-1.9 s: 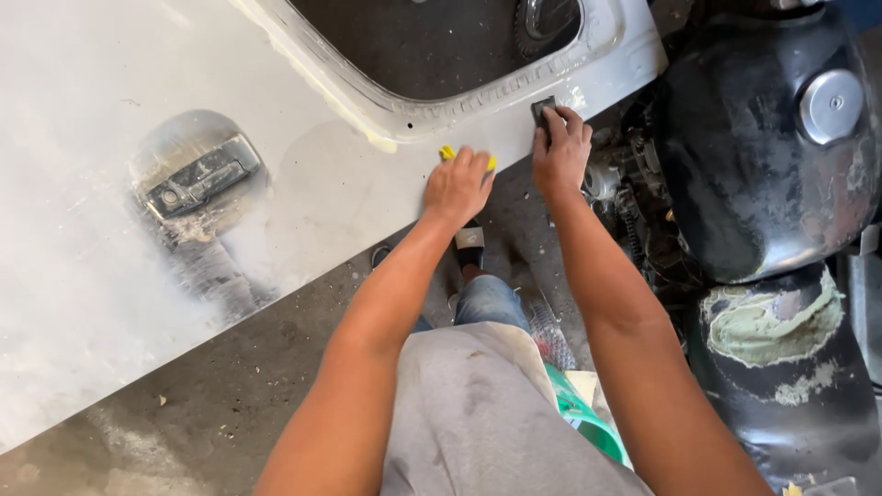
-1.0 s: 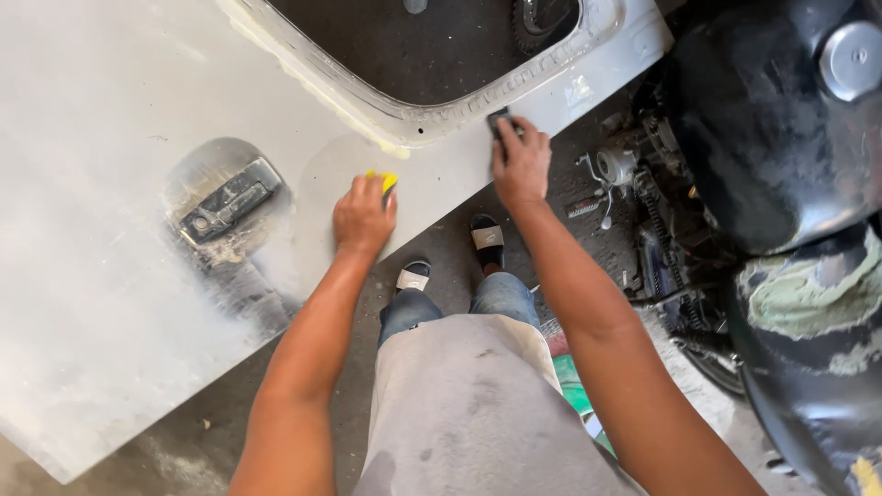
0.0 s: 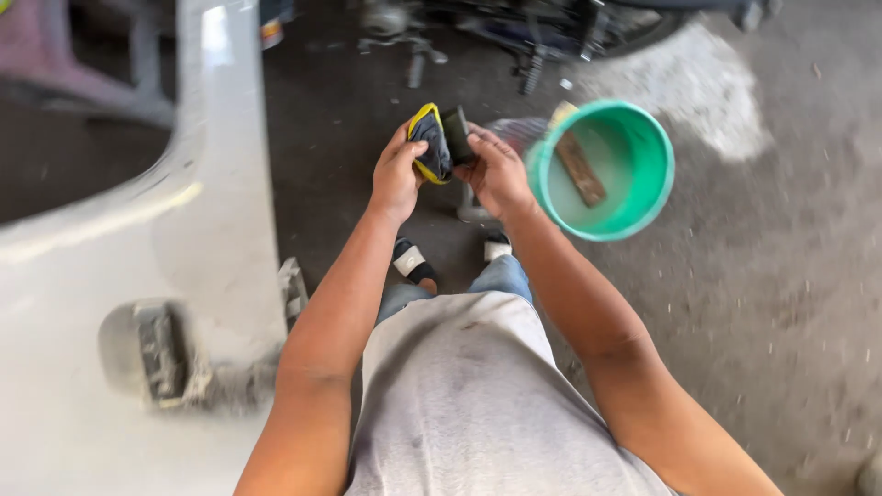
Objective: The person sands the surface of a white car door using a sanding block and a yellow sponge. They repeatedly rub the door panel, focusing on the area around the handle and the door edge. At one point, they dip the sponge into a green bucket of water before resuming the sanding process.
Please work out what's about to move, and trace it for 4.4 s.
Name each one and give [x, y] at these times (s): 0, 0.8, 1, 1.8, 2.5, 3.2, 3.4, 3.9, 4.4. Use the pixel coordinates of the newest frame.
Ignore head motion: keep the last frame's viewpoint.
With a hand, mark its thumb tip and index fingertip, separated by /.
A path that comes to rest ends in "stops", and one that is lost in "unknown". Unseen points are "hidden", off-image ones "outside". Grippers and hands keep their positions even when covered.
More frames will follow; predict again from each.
yellow and gray sponge: [429, 143] [584, 133] [578, 137] [656, 123] [582, 143] [613, 140] [623, 138] [653, 135] [602, 157]
dark sanding block: [458, 135] [605, 131] [591, 146] [601, 134] [586, 149] [615, 137] [615, 131] [622, 129] [624, 151]
left hand: [421, 146]/[426, 115] [589, 147]/[584, 118] [582, 151]/[575, 119] [665, 136]/[658, 134] [604, 157]/[580, 121] [583, 153]/[572, 144] [584, 156]/[576, 152] [673, 141]/[667, 141] [605, 125]/[609, 126]
right hand: [474, 140]/[460, 125] [610, 134]/[607, 128] [589, 141]/[586, 138] [603, 136]/[601, 133] [594, 134]/[588, 137] [625, 136]/[627, 130] [626, 137]/[617, 136] [641, 122]/[616, 129] [620, 149]/[619, 139]

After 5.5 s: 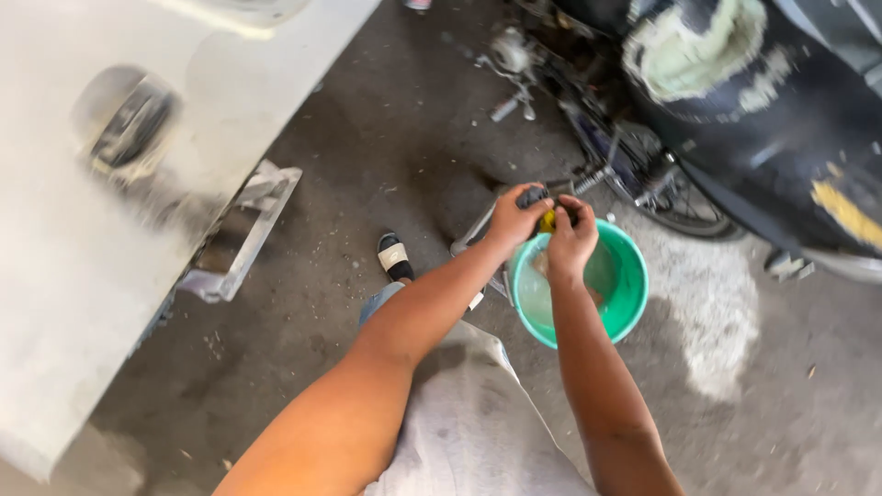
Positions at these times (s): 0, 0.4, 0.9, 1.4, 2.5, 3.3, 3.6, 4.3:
yellow and gray sponge: [537, 207] [342, 109] [222, 119] [211, 105] [214, 114] [208, 210] [219, 218] [222, 228]
dark sanding block: [568, 215] [389, 95] [244, 73] [246, 94] [256, 95] [263, 88] [245, 178] [235, 210]
left hand: [552, 203]/[546, 192] [346, 97]/[325, 94] [255, 131]/[219, 112] [216, 109]/[212, 95] [233, 126]/[214, 107] [214, 209]/[195, 210] [225, 217]/[207, 218] [230, 226]/[209, 225]
right hand: [561, 209]/[563, 200] [392, 100]/[407, 79] [256, 78]/[248, 68] [263, 102]/[255, 95] [275, 103]/[260, 95] [278, 99]/[260, 92] [268, 187]/[251, 183] [256, 217]/[238, 211]

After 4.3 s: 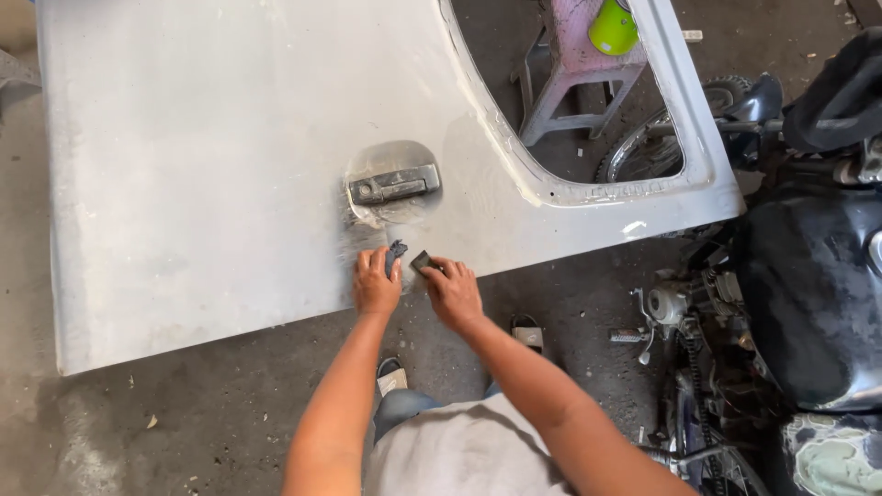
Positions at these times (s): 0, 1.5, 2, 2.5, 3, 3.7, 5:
dark sanding block: [425, 265] [536, 232] [552, 230] [575, 221] [516, 226] [532, 212] [411, 242]
right hand: [433, 281]/[427, 268] [531, 241]/[532, 233] [544, 240]/[548, 229] [558, 236]/[557, 224] [516, 238]/[513, 231] [523, 222]/[530, 211] [424, 261]/[417, 248]

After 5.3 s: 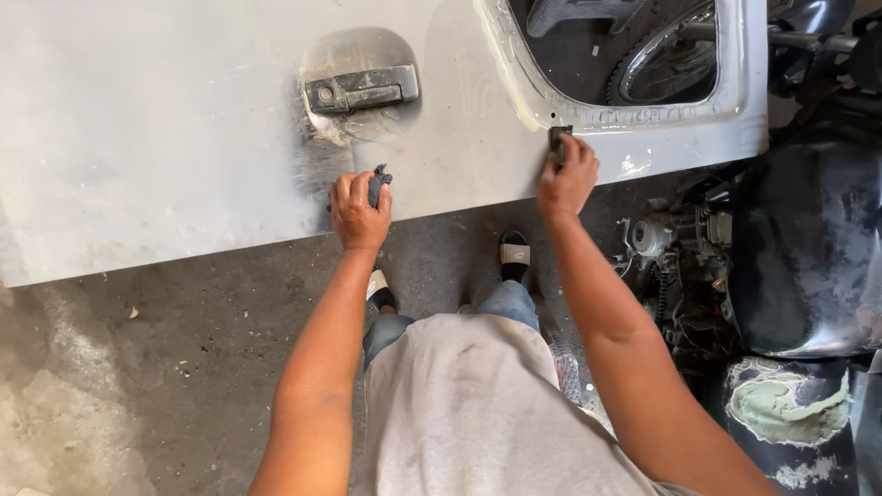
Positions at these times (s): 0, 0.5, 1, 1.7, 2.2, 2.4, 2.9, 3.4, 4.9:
yellow and gray sponge: [376, 185] [375, 188] [377, 188] [376, 187] [376, 188] [377, 189] [380, 187] [378, 185] [416, 142]
dark sanding block: [560, 141] [543, 152] [490, 178] [566, 166] [540, 157] [500, 144] [491, 126] [457, 105] [457, 140]
left hand: [385, 189]/[371, 175] [384, 191]/[371, 179] [386, 194]/[373, 179] [386, 192]/[371, 178] [385, 193]/[371, 178] [387, 191]/[372, 178] [389, 190]/[375, 177] [387, 186]/[373, 173] [424, 140]/[412, 127]
right hand: [547, 158]/[552, 145] [537, 168]/[537, 148] [490, 193]/[483, 180] [559, 180]/[562, 162] [535, 169]/[536, 153] [496, 163]/[492, 141] [484, 145]/[485, 123] [459, 127]/[450, 108] [475, 153]/[465, 136]

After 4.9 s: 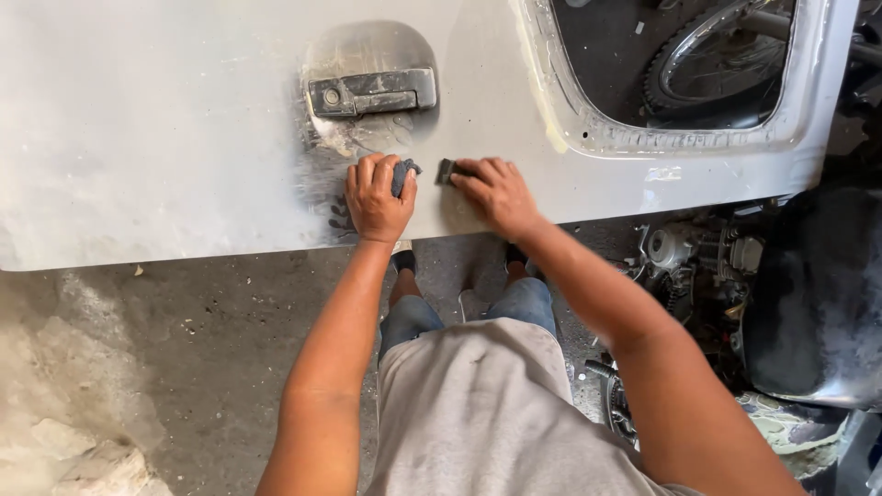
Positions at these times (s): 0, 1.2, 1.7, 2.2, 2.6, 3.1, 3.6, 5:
yellow and gray sponge: [401, 176] [404, 177] [405, 175] [470, 65] [453, 165] [425, 165] stops
dark sanding block: [449, 172] [432, 53] [454, 62] [506, 208] [521, 175] [545, 177] [540, 160] [495, 81]
left hand: [411, 173]/[397, 160] [413, 172]/[401, 159] [413, 173]/[400, 156] [485, 72]/[473, 56] [458, 177]/[454, 157] [429, 171]/[421, 152] stops
right hand: [468, 187]/[457, 170] [440, 79]/[437, 65] [465, 96]/[453, 82] [511, 227]/[510, 211] [523, 192]/[525, 175] [544, 192]/[546, 176] [543, 179]/[545, 163] [497, 101]/[497, 86]

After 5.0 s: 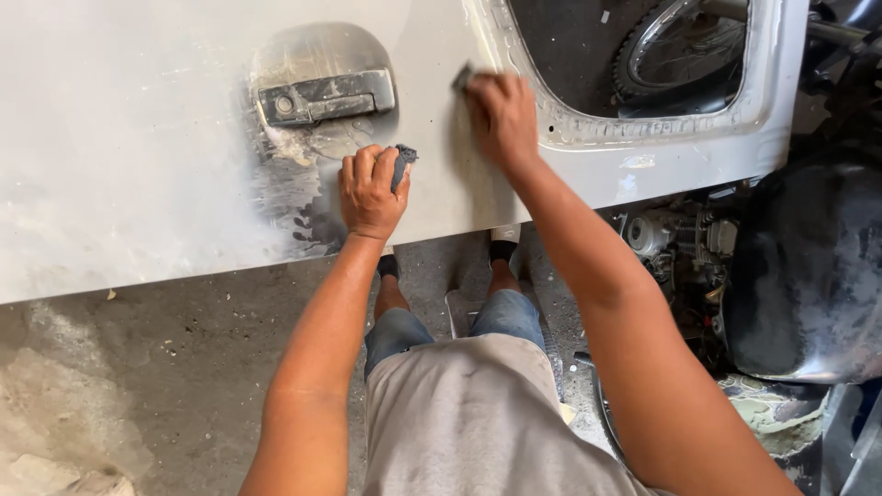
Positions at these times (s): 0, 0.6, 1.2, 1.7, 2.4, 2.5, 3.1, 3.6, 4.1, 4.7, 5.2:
yellow and gray sponge: [400, 164] [397, 164] [400, 165] [399, 165] [401, 161] [401, 160] [395, 167] [366, 163] [353, 169] [354, 172] [367, 183]
dark sanding block: [466, 79] [478, 83] [497, 98] [474, 115] [435, 173] [521, 154] [508, 174] [451, 170] [443, 183] [428, 221] [390, 226]
left hand: [407, 169]/[393, 151] [404, 168]/[392, 150] [406, 168]/[393, 149] [405, 169]/[392, 149] [407, 166]/[396, 147] [407, 167]/[395, 149] [403, 171]/[392, 154] [381, 164]/[367, 153] [368, 170]/[351, 159] [366, 172]/[349, 162] [374, 184]/[358, 170]
right hand: [470, 99]/[467, 83] [485, 112]/[484, 95] [498, 116]/[499, 100] [484, 137]/[482, 118] [447, 194]/[438, 176] [525, 170]/[521, 157] [509, 195]/[507, 178] [462, 187]/[454, 176] [449, 201]/[444, 186] [437, 237]/[428, 227] [411, 233]/[403, 221]

